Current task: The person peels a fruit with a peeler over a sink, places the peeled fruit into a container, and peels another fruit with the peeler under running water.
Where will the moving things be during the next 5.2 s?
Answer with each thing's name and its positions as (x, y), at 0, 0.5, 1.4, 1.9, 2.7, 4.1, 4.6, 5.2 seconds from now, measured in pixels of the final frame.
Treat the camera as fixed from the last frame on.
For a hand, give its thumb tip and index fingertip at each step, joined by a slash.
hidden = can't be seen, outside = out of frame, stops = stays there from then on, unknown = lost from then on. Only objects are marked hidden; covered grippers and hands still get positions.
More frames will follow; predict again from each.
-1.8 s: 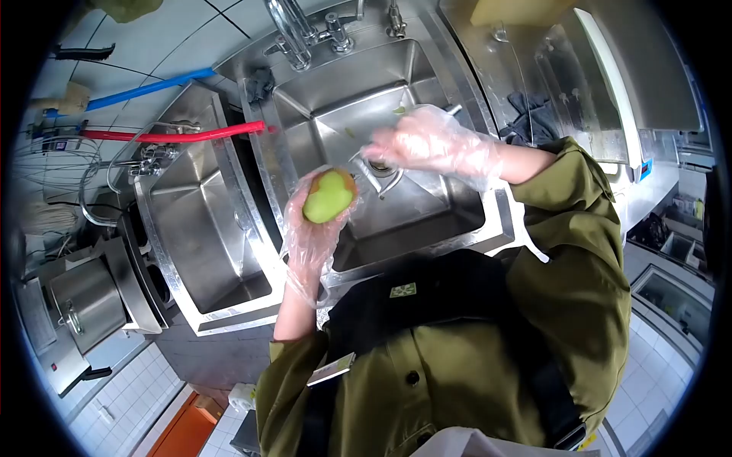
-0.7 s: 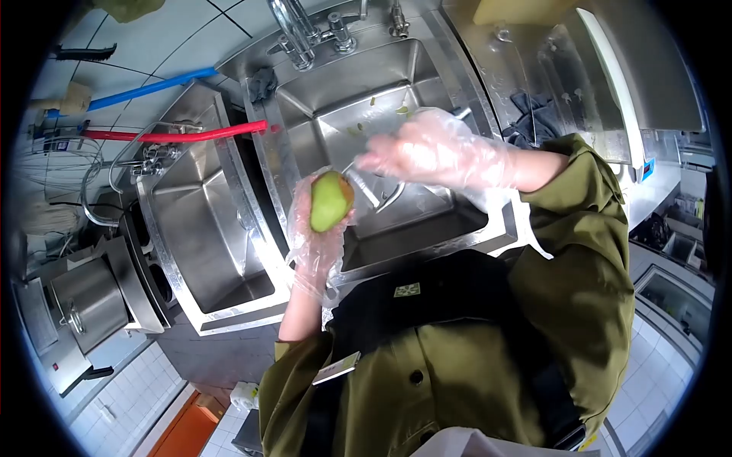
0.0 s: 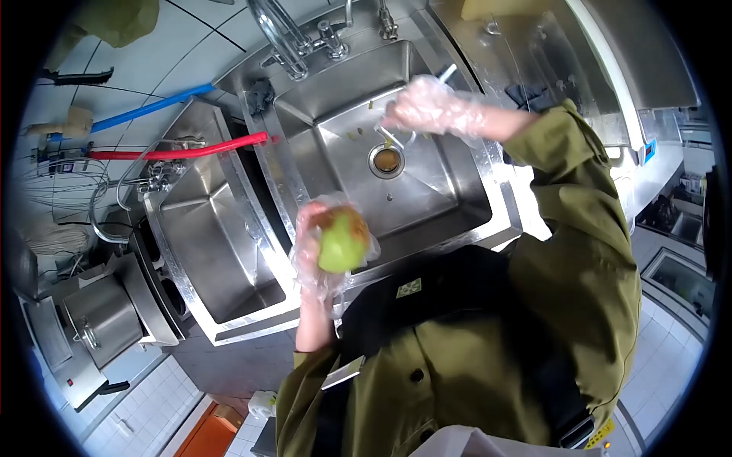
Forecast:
kiwi fruit: (341, 239) (344, 205) (331, 212) (343, 187) (333, 204) (344, 220) (342, 223) (333, 220)
metal peeler with blue handle: (406, 120) (380, 173) (403, 136) (387, 182) (429, 120) (381, 182) (398, 163) (391, 166)
left hand: (301, 230)/(317, 203) (324, 200)/(337, 176) (309, 232)/(321, 180) (309, 190)/(336, 161) (314, 230)/(325, 176) (369, 250)/(345, 183) (370, 254)/(290, 169) (319, 249)/(306, 189)
right hand: (385, 138)/(398, 122) (357, 174)/(382, 158) (386, 133)/(404, 123) (375, 178)/(376, 168) (414, 121)/(422, 118) (373, 165)/(370, 149) (377, 165)/(389, 143) (381, 170)/(379, 147)

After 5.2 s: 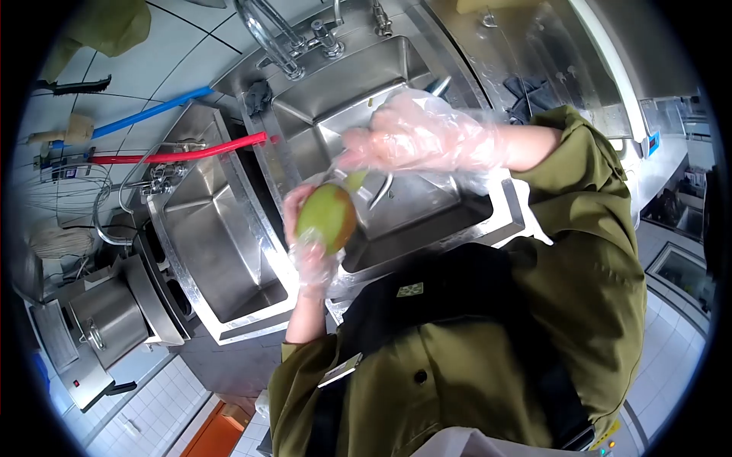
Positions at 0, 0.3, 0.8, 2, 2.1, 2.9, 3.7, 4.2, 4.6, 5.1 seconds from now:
kiwi fruit: (326, 217) (319, 210) (316, 206) (335, 192) (335, 193) (356, 201) (351, 209) (365, 220) (369, 213) (358, 223)
metal peeler with blue handle: (382, 162) (388, 164) (398, 168) (389, 173) (380, 176) (400, 171) (398, 163) (415, 125) (400, 161) (428, 115)
left hand: (311, 246)/(300, 188) (327, 229)/(286, 181) (306, 224)/(289, 177) (316, 197)/(318, 167) (316, 196)/(317, 167) (321, 199)/(342, 175) (333, 202)/(333, 184) (361, 226)/(350, 183) (372, 225)/(360, 180) (357, 243)/(356, 190)
right hand: (372, 166)/(369, 143) (366, 166)/(354, 147) (378, 165)/(382, 141) (366, 183)/(372, 151) (365, 183)/(366, 151) (378, 166)/(397, 154) (382, 180)/(400, 155) (394, 138)/(414, 117) (382, 179)/(401, 156) (407, 123)/(423, 106)

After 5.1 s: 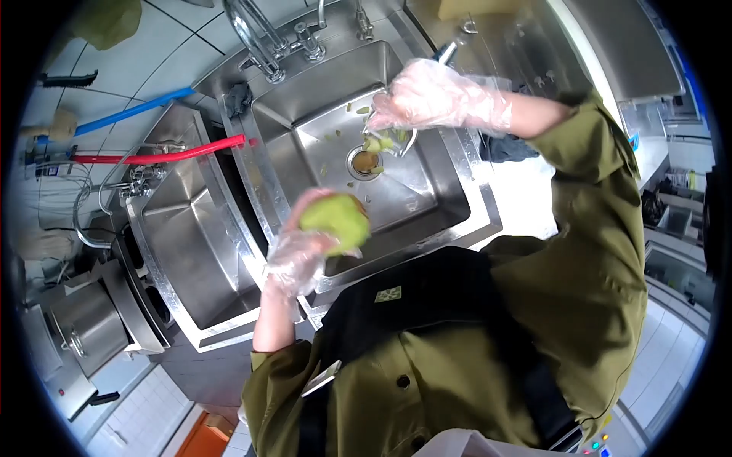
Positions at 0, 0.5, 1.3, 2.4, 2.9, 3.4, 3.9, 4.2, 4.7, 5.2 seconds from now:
kiwi fruit: (335, 223) (330, 211) (334, 202) (322, 181) (349, 202) (336, 225) (310, 194) (308, 188) (307, 179) (282, 199)
metal peeler with blue handle: (406, 117) (385, 152) (396, 126) (382, 159) (385, 176) (409, 121) (365, 185) (357, 183) (360, 179) (422, 164)
left hand: (335, 242)/(333, 190) (335, 231)/(320, 186) (347, 219)/(322, 180) (329, 212)/(310, 150) (379, 233)/(355, 160) (357, 265)/(333, 182) (298, 217)/(290, 156) (308, 199)/(300, 159) (313, 195)/(290, 156) (271, 215)/(262, 176)
right hand: (385, 124)/(401, 107) (357, 161)/(378, 139) (380, 144)/(392, 126) (360, 132)/(350, 137) (370, 178)/(375, 159) (373, 128)/(394, 114) (329, 156)/(334, 170) (332, 177)/(348, 157) (336, 173)/(361, 153) (418, 155)/(417, 153)

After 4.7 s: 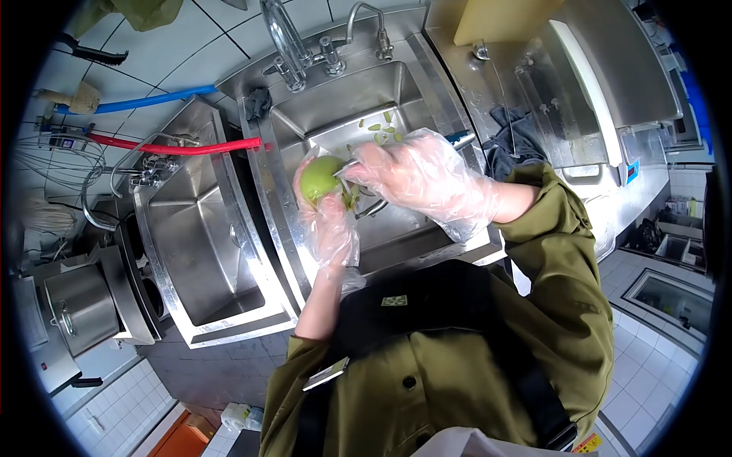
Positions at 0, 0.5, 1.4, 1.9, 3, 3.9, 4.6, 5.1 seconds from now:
kiwi fruit: (326, 182) (300, 197) (311, 191) (300, 196) (321, 182) (368, 199) (361, 194) (349, 189)
metal peeler with blue handle: (376, 185) (430, 181) (422, 182) (383, 167) (384, 170) (402, 151) (424, 129) (404, 145)
left hand: (333, 195)/(311, 159) (290, 210)/(283, 175) (272, 204)/(293, 167) (277, 204)/(280, 172) (299, 185)/(315, 168) (368, 207)/(362, 164) (357, 205)/(351, 172) (352, 203)/(333, 173)
right hand: (355, 177)/(380, 161) (426, 173)/(426, 170) (401, 179)/(411, 176) (367, 166)/(376, 157) (384, 167)/(369, 155) (392, 151)/(375, 135) (399, 127)/(412, 116) (386, 139)/(392, 130)

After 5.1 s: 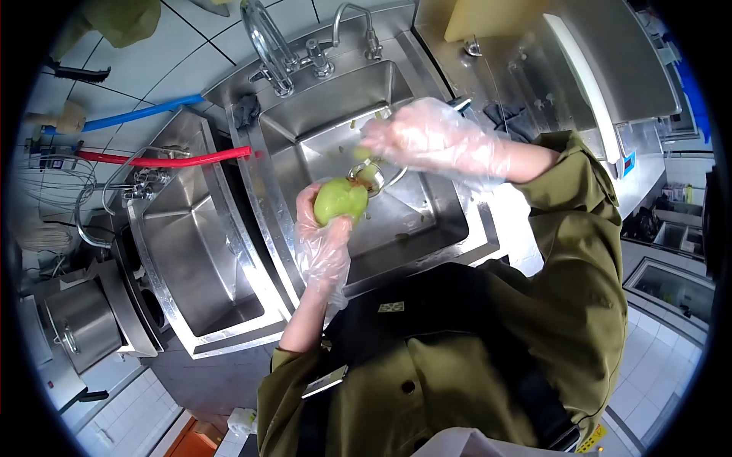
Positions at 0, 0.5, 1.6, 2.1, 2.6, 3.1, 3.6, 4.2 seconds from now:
kiwi fruit: (342, 201) (330, 200) (344, 233) (341, 229) (345, 216) (350, 215) (349, 221) (336, 217)
metal peeler with blue handle: (397, 154) (394, 165) (389, 126) (384, 169) (392, 194) (385, 202) (389, 188) (386, 191)
left hand: (346, 216)/(324, 184) (322, 203)/(312, 181) (306, 225)/(342, 204) (302, 219)/(342, 205) (333, 216)/(334, 190) (349, 219)/(340, 189) (333, 233)/(340, 192) (329, 226)/(325, 189)
right hand: (378, 149)/(384, 138) (375, 158)/(380, 146) (371, 126)/(379, 114) (367, 173)/(361, 150) (379, 204)/(368, 196) (384, 201)/(366, 199) (381, 183)/(363, 185) (375, 203)/(361, 190)

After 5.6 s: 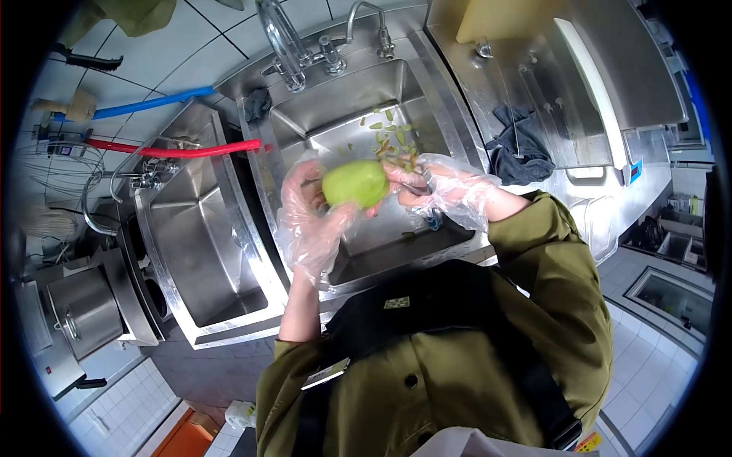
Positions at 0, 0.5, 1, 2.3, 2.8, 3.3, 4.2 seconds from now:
kiwi fruit: (355, 184) (328, 192) (340, 209) (348, 188) (368, 196) (363, 205) (357, 198)
metal peeler with blue handle: (419, 192) (410, 205) (373, 175) (387, 190) (393, 164) (403, 121) (378, 178)
left hand: (348, 200)/(317, 163) (344, 198)/(319, 167) (360, 220)/(325, 185) (376, 203)/(337, 154) (396, 221)/(378, 174) (382, 226)/(364, 181) (363, 209)/(341, 165)
right hand: (385, 173)/(369, 186) (395, 191)/(383, 173) (355, 165)/(350, 149) (373, 180)/(356, 169) (372, 166)/(371, 153) (384, 115)/(390, 109) (365, 194)/(354, 176)

